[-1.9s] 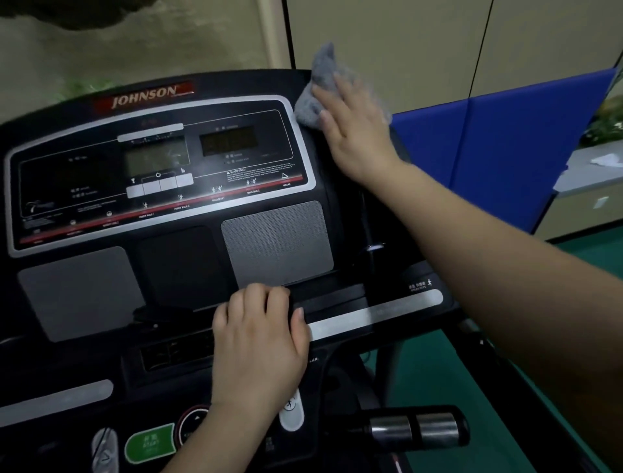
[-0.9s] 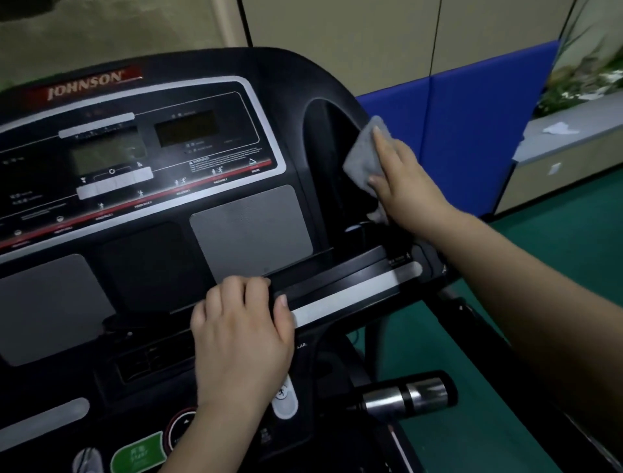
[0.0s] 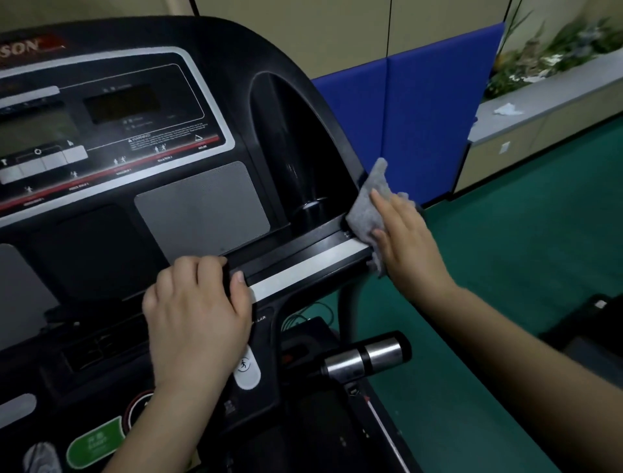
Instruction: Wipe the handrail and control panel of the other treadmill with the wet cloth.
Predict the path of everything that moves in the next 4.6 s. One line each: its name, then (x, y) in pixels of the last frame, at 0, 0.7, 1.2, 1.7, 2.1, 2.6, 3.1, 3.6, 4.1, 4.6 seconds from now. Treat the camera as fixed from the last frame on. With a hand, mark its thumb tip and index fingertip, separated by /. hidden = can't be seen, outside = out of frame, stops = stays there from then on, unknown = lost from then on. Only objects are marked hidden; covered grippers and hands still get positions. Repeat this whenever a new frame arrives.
gray wet cloth: (372, 209) (299, 159) (299, 191) (287, 161) (261, 96) (298, 192) (293, 198) (300, 193) (287, 240) (308, 253)
right hand: (375, 228)/(377, 190) (300, 189)/(299, 181) (300, 191)/(286, 183) (282, 181)/(282, 168) (274, 124)/(262, 89) (295, 186)/(290, 182) (295, 198)/(305, 214) (300, 193)/(299, 195) (303, 269)/(284, 247) (318, 283)/(303, 259)

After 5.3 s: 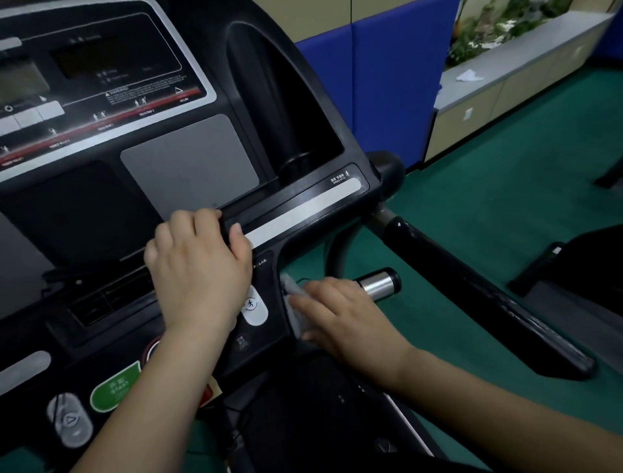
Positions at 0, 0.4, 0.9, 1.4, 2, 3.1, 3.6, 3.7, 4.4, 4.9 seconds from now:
gray wet cloth: (297, 302) (349, 285) (420, 290) (346, 330) (349, 349) (308, 307) (305, 313) (314, 309) (304, 315) (408, 276)
left hand: (231, 229)/(211, 221) (230, 229)/(209, 220) (230, 228)/(208, 217) (231, 227)/(206, 216) (229, 226)/(205, 216) (231, 228)/(208, 220) (232, 227)/(209, 218) (232, 227)/(210, 217) (231, 230)/(209, 218) (236, 230)/(223, 207)
right hand: (301, 327)/(297, 294) (351, 304)/(348, 274) (418, 282)/(414, 265) (356, 302)/(350, 303) (356, 331)/(347, 319) (308, 312)/(296, 298) (303, 327)/(290, 293) (318, 331)/(302, 295) (321, 330)/(295, 294) (394, 275)/(394, 262)

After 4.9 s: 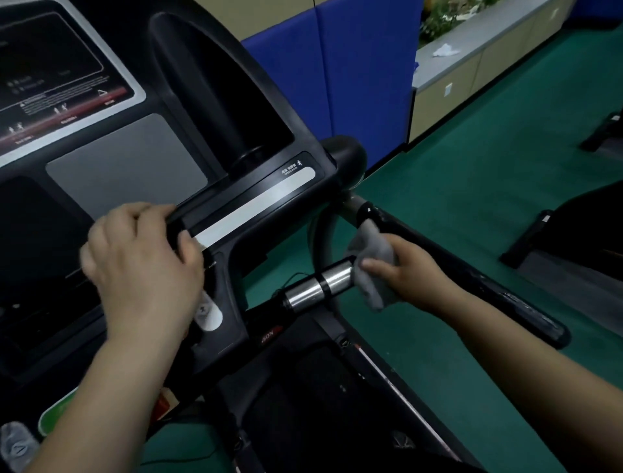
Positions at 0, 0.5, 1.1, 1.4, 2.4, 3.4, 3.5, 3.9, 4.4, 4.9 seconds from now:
gray wet cloth: (371, 263) (329, 208) (330, 165) (346, 165) (360, 211) (404, 243) (391, 235) (438, 262) (449, 271) (433, 257)
left hand: (181, 235)/(165, 213) (267, 192)/(249, 169) (268, 193)/(247, 170) (267, 193)/(248, 170) (271, 193)/(247, 170) (267, 204)/(256, 181) (293, 220)/(286, 203) (346, 283)/(317, 282) stops
right hand: (357, 264)/(357, 251) (342, 176)/(318, 196) (309, 200)/(318, 150) (346, 139)/(338, 132) (356, 225)/(366, 196) (413, 257)/(415, 224) (397, 240)/(401, 218) (444, 265)/(447, 248) (456, 281)/(448, 247) (444, 261)/(434, 238)

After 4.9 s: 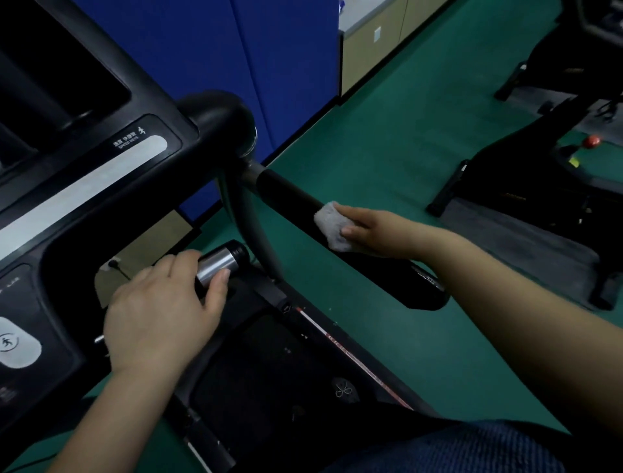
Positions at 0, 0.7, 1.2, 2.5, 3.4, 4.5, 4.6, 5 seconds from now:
gray wet cloth: (334, 226) (390, 267) (366, 258) (391, 245) (392, 249) (293, 188) (288, 188) (340, 237)
left hand: (222, 272)/(193, 270) (219, 269)/(192, 262) (221, 266)/(193, 258) (408, 284)/(397, 265) (429, 286)/(404, 275) (439, 285)/(402, 273) (440, 285)/(405, 272) (446, 283)/(406, 272)
right hand: (342, 231)/(335, 205) (392, 277)/(385, 236) (372, 271)/(371, 224) (400, 247)/(369, 235) (405, 246)/(369, 229) (305, 183)/(286, 173) (300, 183)/(283, 176) (344, 227)/(324, 234)

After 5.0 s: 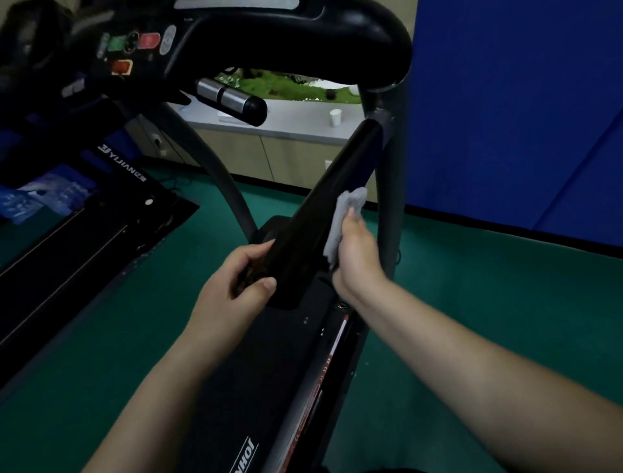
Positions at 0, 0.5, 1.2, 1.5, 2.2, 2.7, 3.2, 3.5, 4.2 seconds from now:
gray wet cloth: (344, 219) (325, 270) (179, 219) (270, 226) (310, 186) (333, 162) (343, 143) (336, 156) (312, 203)
left hand: (271, 285)/(283, 246) (269, 267)/(277, 244) (177, 199)/(176, 210) (248, 233)/(282, 212) (298, 193)/(314, 177) (324, 167)/(341, 166) (337, 149)/(351, 147) (320, 154)/(343, 150) (303, 206)/(322, 198)
right hand: (346, 207)/(343, 207) (321, 254)/(313, 256) (307, 212)/(320, 197) (304, 203)/(329, 193) (310, 197)/(333, 189) (303, 195)/(319, 187) (306, 198)/(318, 191) (309, 199)/(316, 190) (309, 195)/(324, 190)

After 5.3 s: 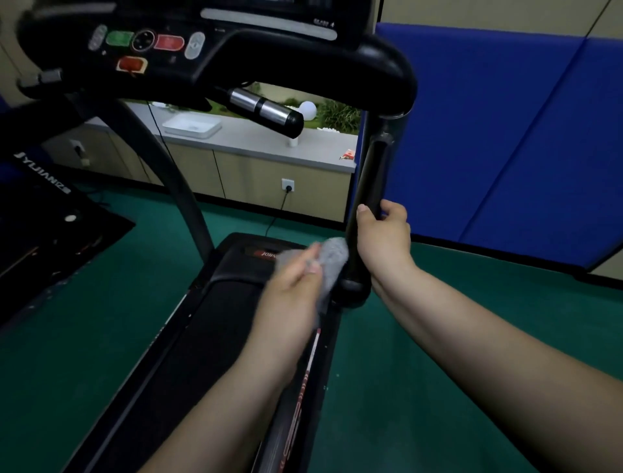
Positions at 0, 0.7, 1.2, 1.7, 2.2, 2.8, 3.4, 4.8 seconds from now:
gray wet cloth: (321, 265) (330, 305) outside outside hidden hidden hidden hidden
left hand: (322, 261)/(327, 237) (330, 292)/(339, 265) outside/(330, 467) outside unknown
right hand: (365, 202)/(382, 200) (372, 217)/(381, 205) (421, 407)/(417, 399) outside unknown

